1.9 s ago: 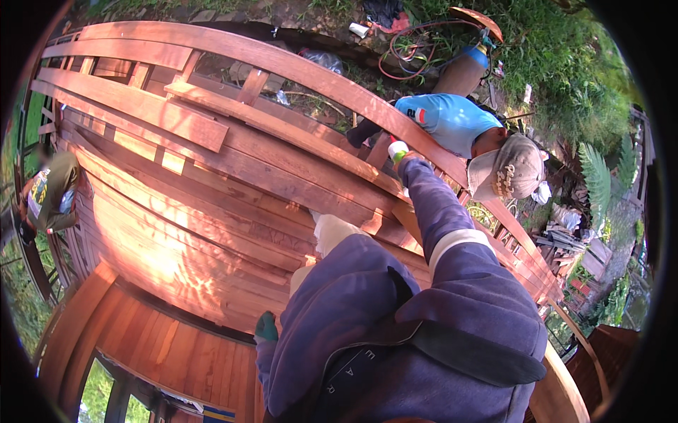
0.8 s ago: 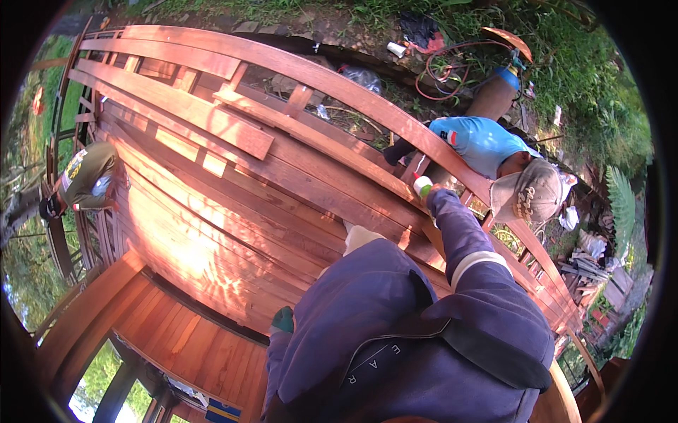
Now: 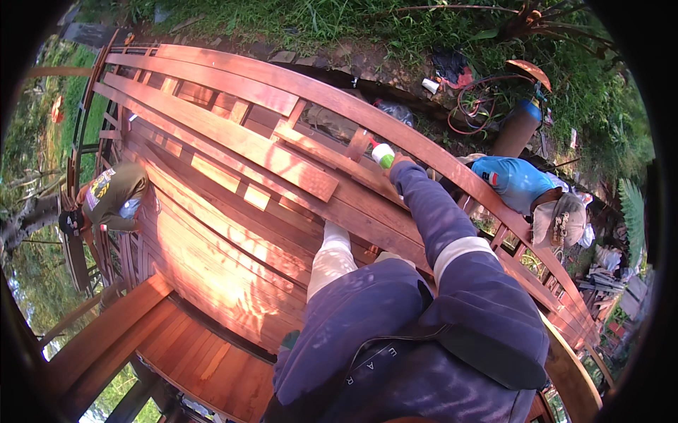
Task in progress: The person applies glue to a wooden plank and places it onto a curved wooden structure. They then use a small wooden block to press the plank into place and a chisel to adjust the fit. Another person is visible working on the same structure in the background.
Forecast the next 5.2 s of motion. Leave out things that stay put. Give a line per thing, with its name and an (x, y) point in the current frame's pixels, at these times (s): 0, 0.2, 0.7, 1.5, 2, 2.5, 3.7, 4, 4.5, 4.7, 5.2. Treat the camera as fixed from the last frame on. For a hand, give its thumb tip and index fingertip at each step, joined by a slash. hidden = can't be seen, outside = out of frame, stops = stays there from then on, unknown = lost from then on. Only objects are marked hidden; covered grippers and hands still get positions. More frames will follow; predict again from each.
white and green glue bottle with red nozzle: (383, 157) (377, 153) (360, 144) (335, 131) (319, 119) (316, 125) (356, 258) (413, 323) (412, 312) (419, 301) (404, 308)
left hand: (296, 327)/(299, 332) (265, 318)/(272, 324) (258, 307)/(263, 314) (253, 298)/(258, 304) (263, 314)/(264, 316) (257, 307)/(263, 314) (279, 208)/(282, 208) (385, 300)/(383, 291) (353, 267)/(346, 263) (318, 226)/(317, 226) (260, 131)/(267, 135)

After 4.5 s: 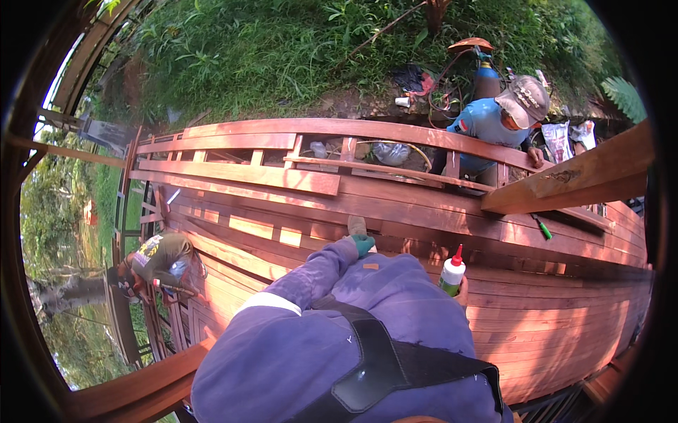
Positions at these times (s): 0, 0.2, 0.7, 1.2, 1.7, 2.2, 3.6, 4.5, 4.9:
white and green glue bottle with red nozzle: (452, 276) (451, 260) (427, 254) (405, 249) (352, 202) (297, 147) (310, 182) (511, 328) (568, 317)
long reddish wooden plank: (217, 142) (217, 142) (217, 142) (233, 140) (226, 138) (226, 138) (226, 138) hidden hidden
left hand: (374, 241)/(370, 245) (336, 221)/(338, 226) (277, 172)/(284, 177) (291, 157)/(295, 170) (272, 162)/(273, 166) (269, 173)/(258, 173) (267, 178)/(256, 176) (488, 325)/(491, 324) (549, 324)/(549, 326)
right hand: (439, 290)/(459, 273) (439, 272)/(460, 254) (419, 271)/(446, 259) (396, 264)/(422, 251) (353, 221)/(371, 202) (304, 157)/(319, 154) (318, 209)/(329, 181) (484, 324)/(514, 339) (546, 317)/(559, 319)

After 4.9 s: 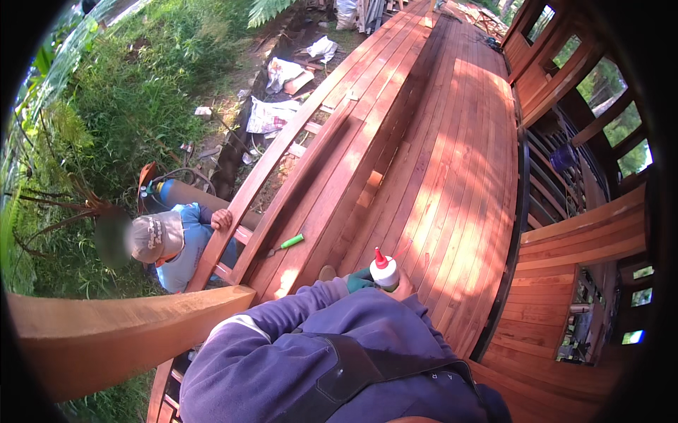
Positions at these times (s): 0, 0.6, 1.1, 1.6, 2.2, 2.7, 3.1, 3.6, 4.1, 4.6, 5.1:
white and green glue bottle with red nozzle: (385, 272) (424, 144) (405, 63) (359, 70) stops
long reddish wooden plank: (270, 217) (270, 217) (270, 217) (284, 224) (291, 232) (293, 207) (284, 215) (281, 209) (274, 205) (271, 196) (277, 193)
left hand: (390, 283)/(397, 275) (330, 189)/(330, 192) (327, 200)/(332, 202) (310, 169)/(312, 191) (313, 184)/(312, 200) (313, 186)/(311, 194) (303, 183)/(300, 196) (300, 171)/(302, 189) (295, 160)/(295, 179) (289, 157)/(290, 176) (293, 161)/(297, 183)
right hand: (376, 290)/(393, 264) (417, 148)/(419, 141) (399, 72)/(403, 61) (357, 77)/(358, 68) (354, 77)/(351, 68) (348, 114)/(338, 115) (340, 113)/(334, 113) (339, 113)/(333, 112) (335, 107)/(327, 108) (332, 107)/(323, 107) (334, 109)/(322, 107)

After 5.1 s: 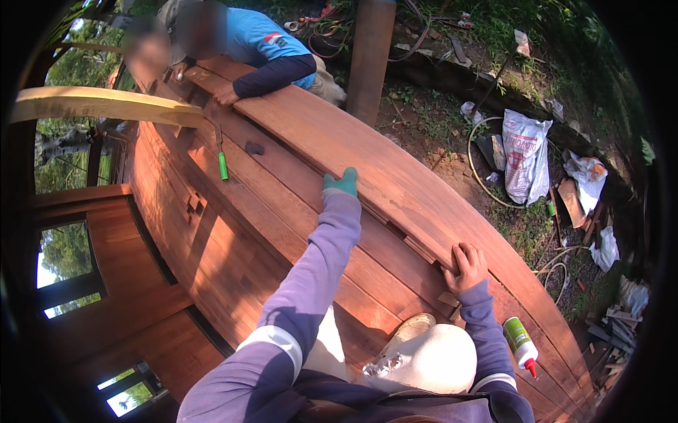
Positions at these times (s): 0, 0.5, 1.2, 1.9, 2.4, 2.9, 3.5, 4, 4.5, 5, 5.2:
long reddish wooden plank: (307, 143) (332, 163) (345, 174) (357, 180) (341, 175) (340, 173) (344, 173) (325, 162) (345, 175) stops
left hand: (354, 170)/(323, 175) (340, 175)/(324, 180) (332, 169)/(327, 178) (376, 201)/(368, 179) (387, 210)/(376, 181) (391, 213)/(378, 182) (393, 212)/(381, 183) stops
right hand: (448, 270)/(456, 247) (436, 275)/(454, 258) (432, 273)/(442, 262) (455, 275)/(463, 267) (461, 264)/(475, 249) (468, 264)/(482, 248) (463, 261)/(496, 231) (467, 261)/(498, 230) (461, 261)/(495, 230) unknown

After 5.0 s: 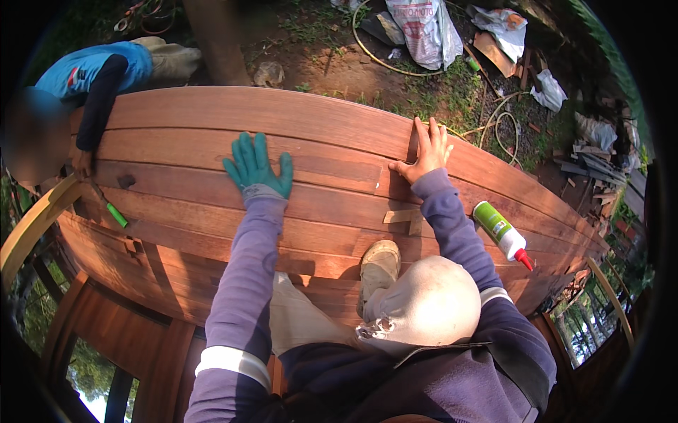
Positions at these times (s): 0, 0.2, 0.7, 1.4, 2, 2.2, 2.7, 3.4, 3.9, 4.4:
long reddish wooden plank: (212, 149) (212, 148) (175, 147) (209, 148) (213, 141) (215, 150) stops
small thin wooden blocks: (407, 219) (407, 219) (407, 219) (407, 219) (406, 220) (413, 223) (371, 208) (377, 186) (375, 155) (366, 205)

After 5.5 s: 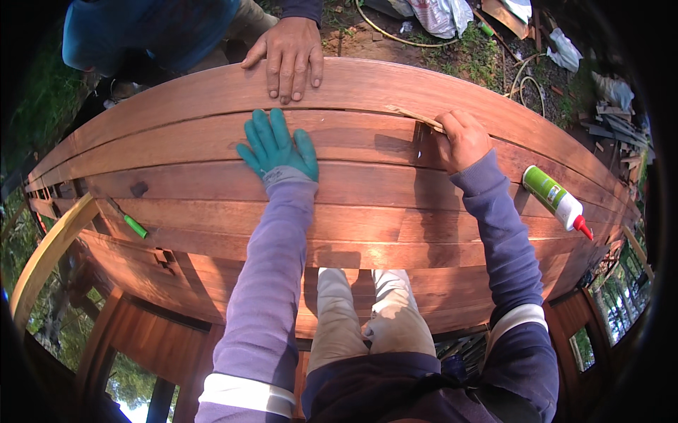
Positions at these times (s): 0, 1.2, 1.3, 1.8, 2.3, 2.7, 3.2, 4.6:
long reddish wooden plank: (222, 139) (188, 145) (207, 144) (220, 137) (218, 130) (202, 138) (210, 138) (211, 137)
small thin wooden blocks: (417, 117) (368, 196) (418, 212) (462, 191) (463, 190) (469, 190) (466, 189) (462, 186)
right hand: (437, 138)/(436, 127) (386, 203)/(376, 182) (423, 221)/(429, 195) (458, 206)/(476, 195) stops

